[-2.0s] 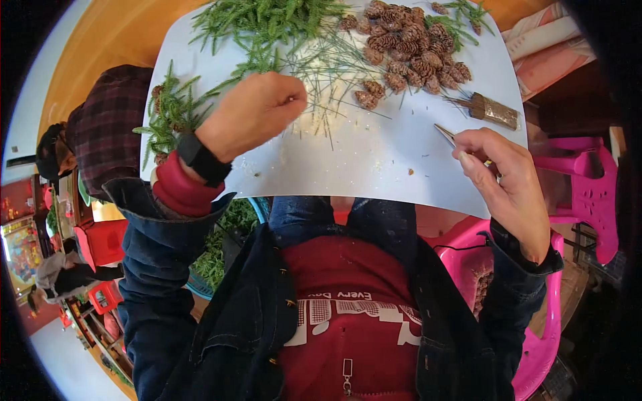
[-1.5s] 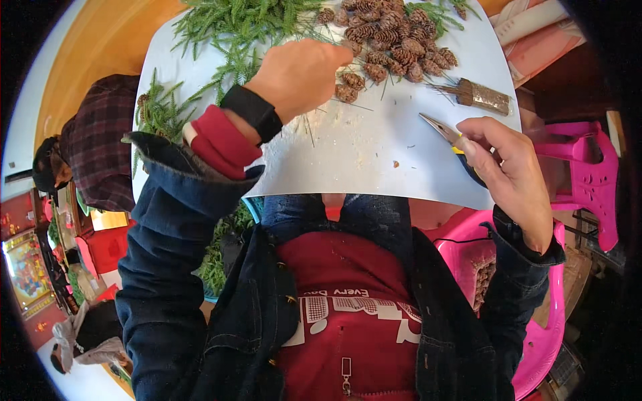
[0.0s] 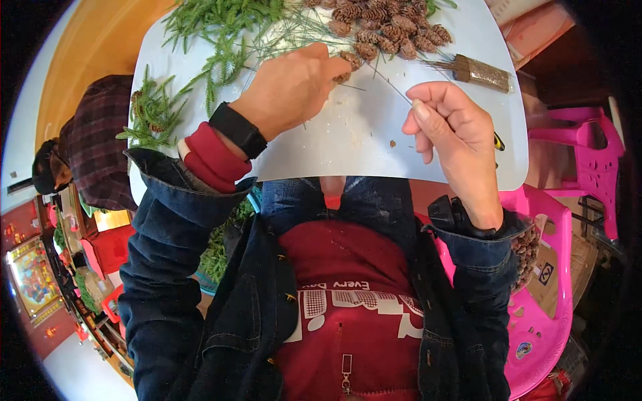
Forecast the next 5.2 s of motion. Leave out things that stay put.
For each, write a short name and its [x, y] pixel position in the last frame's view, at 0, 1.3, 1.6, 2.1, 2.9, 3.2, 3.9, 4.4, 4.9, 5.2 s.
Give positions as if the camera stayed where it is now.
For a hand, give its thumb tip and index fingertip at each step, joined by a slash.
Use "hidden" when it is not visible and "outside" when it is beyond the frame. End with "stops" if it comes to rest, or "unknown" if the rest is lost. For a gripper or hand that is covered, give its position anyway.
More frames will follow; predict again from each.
small brown pine cone: [341, 74] [337, 179] [330, 196] [334, 207] [332, 208] [328, 208] [319, 200] [330, 201] [335, 206] [325, 212]
thin piece of wire: [393, 86] [321, 172] [317, 189] [316, 204] [313, 203] [340, 218] [342, 215] [343, 213] [350, 209] [351, 218]
left hand: [330, 81]/[342, 68] [332, 196]/[336, 163] [328, 211]/[330, 176] [325, 222]/[333, 189] [322, 215]/[333, 188] [308, 206]/[330, 188] [303, 206]/[313, 190] [311, 196]/[330, 184] [311, 188]/[338, 188] [313, 199]/[327, 190]
right hand: [419, 106]/[408, 98] [358, 202]/[360, 200] [356, 211]/[356, 210] [356, 224]/[354, 222] [354, 224]/[354, 221] [354, 228]/[354, 225] [344, 226]/[345, 227] [357, 223]/[359, 223] [363, 218]/[363, 217] [363, 225]/[373, 230]

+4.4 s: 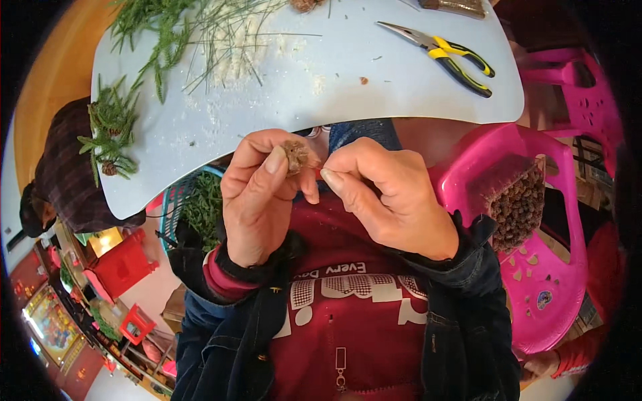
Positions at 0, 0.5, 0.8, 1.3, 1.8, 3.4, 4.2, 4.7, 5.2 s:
small brown pine cone: [295, 156] [303, 161] [289, 171] [283, 184] [316, 211] [322, 197] [320, 203] [325, 205] [343, 210]
thin piece of wire: [315, 167] [323, 161] [326, 172] [331, 190] [336, 208] [320, 179] [314, 182] [327, 186] [348, 190]
left hand: [272, 155]/[293, 137] [270, 146]/[304, 140] [275, 158]/[291, 145] [267, 177]/[278, 168] [297, 200]/[315, 189] [313, 202]/[325, 181] [312, 210]/[325, 182] [333, 219]/[334, 194] [339, 218]/[339, 194]
right hand: [334, 177]/[336, 176] [341, 170]/[340, 168] [343, 179]/[356, 182] [335, 196]/[348, 199] [365, 213]/[366, 213] [370, 202]/[377, 203] [372, 204]/[367, 203] [380, 208]/[378, 208] [385, 213]/[382, 215]

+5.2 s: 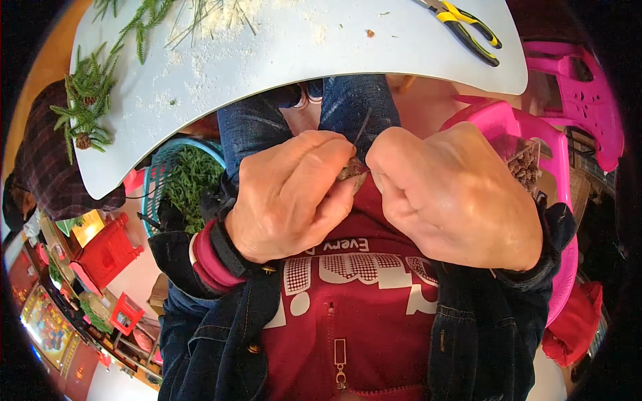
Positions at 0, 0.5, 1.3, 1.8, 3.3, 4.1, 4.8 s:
small brown pine cone: [350, 168] [316, 156] [314, 139] [309, 150] [278, 130] [277, 136] [303, 152]
thin piece of wire: [358, 144] [324, 127] [323, 108] hidden [281, 104] [279, 107] [306, 122]
smartphone: hidden hidden hidden hidden hidden [410, 267] [440, 240]
left hand: [344, 179]/[348, 149] [332, 169]/[330, 143] [321, 155]/[320, 130] [308, 157]/[309, 134] [281, 137]/[288, 123] [281, 142]/[288, 126] [302, 159]/[312, 144]
right hand: [400, 172]/[401, 172] [395, 167]/[395, 139] [330, 121]/[343, 120] [353, 128]/[358, 113] [392, 240]/[384, 235] [407, 290]/[399, 287] [478, 246]/[426, 225]

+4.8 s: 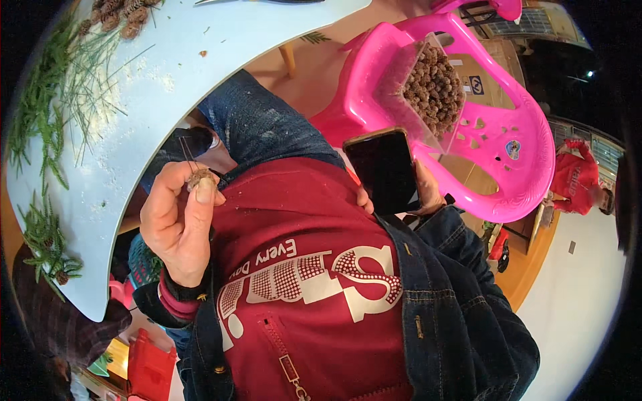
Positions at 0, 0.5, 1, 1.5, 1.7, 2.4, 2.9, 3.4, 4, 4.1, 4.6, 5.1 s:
small brown pine cone: [201, 179] [220, 179] [226, 171] [227, 163] [228, 163] [227, 168] [222, 175] [221, 174] [223, 166] [222, 165] [204, 169] [202, 162]
thin piece of wire: [189, 156] [206, 157] [214, 150] [216, 142] [216, 142] [216, 146] [211, 151] [210, 150] [223, 141] [225, 140] [206, 144] [203, 134]
smartphone: [383, 172] [378, 167] [376, 155] [374, 149] [373, 149] [373, 148] [381, 135] [382, 130] [365, 150] [364, 153] [373, 184] [382, 192]
left hand: [204, 185]/[203, 169] [220, 182]/[224, 171] [226, 175]/[227, 164] [227, 166]/[229, 157] [228, 165]/[231, 157] [226, 170]/[229, 161] [221, 177]/[225, 166] [222, 177]/[224, 165] [233, 169]/[225, 162] [227, 170]/[222, 163] [211, 174]/[208, 167] [206, 165]/[205, 155]
right hand: [420, 154]/[364, 168] [412, 151]/[356, 163] [403, 132]/[352, 144] [397, 126]/[349, 140] [396, 125]/[350, 139] [395, 124]/[352, 136] [405, 111]/[356, 121] [409, 106]/[358, 116] [372, 151]/[353, 153] [366, 154]/[352, 157] [374, 183]/[363, 183] [383, 211]/[374, 223]

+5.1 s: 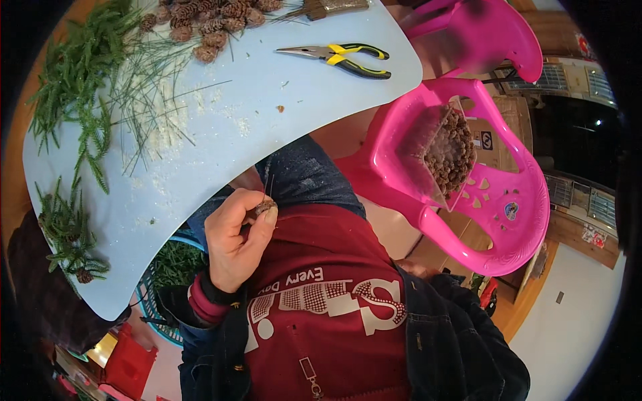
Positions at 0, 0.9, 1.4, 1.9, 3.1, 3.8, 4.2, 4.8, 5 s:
small brown pine cone: [265, 208] [264, 206] [258, 208] [256, 208] [251, 207] [264, 207] [269, 215] [273, 219] [270, 225]
thin piece of wire: [269, 182] [268, 184] [260, 185] [260, 185] [247, 180] [260, 187] [266, 199] stops
smartphone: [392, 241] [402, 254] hidden hidden hidden hidden hidden hidden hidden
left hand: [269, 211]/[269, 202] [270, 212]/[265, 202] [263, 213]/[258, 204] [261, 214]/[258, 204] [250, 205]/[259, 191] [257, 204]/[270, 192] [268, 216]/[273, 202] [274, 223]/[273, 204] [263, 225]/[266, 205]
right hand: [392, 259]/[382, 268] [397, 242]/[386, 247] [388, 263]/[378, 256] [353, 327]/[345, 318] [388, 227]/[384, 228] [263, 176]/[262, 177] [265, 188]/[272, 188] [267, 196]/[274, 194] [267, 198]/[275, 196]

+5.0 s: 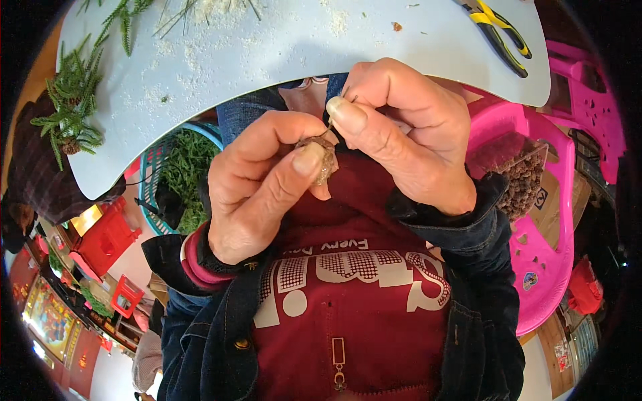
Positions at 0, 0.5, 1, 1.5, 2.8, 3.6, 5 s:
small brown pine cone: [320, 161] [320, 168] [328, 167] [306, 183] [307, 193] [316, 149] [312, 195]
thin piece of wire: [329, 129] [333, 140] [334, 140] [319, 132] [325, 159] [321, 116] [323, 153]
left hand: [310, 157]/[327, 132] [306, 143]/[338, 140] [325, 159]/[343, 151] [286, 157]/[336, 162] [296, 183]/[330, 179] [307, 156]/[310, 134] [302, 194]/[326, 186]
right hand: [338, 122]/[350, 125] [340, 127]/[351, 130] [335, 123]/[363, 135] [346, 152]/[323, 134] [327, 169]/[336, 165] [329, 133]/[343, 131] [323, 174]/[337, 168]

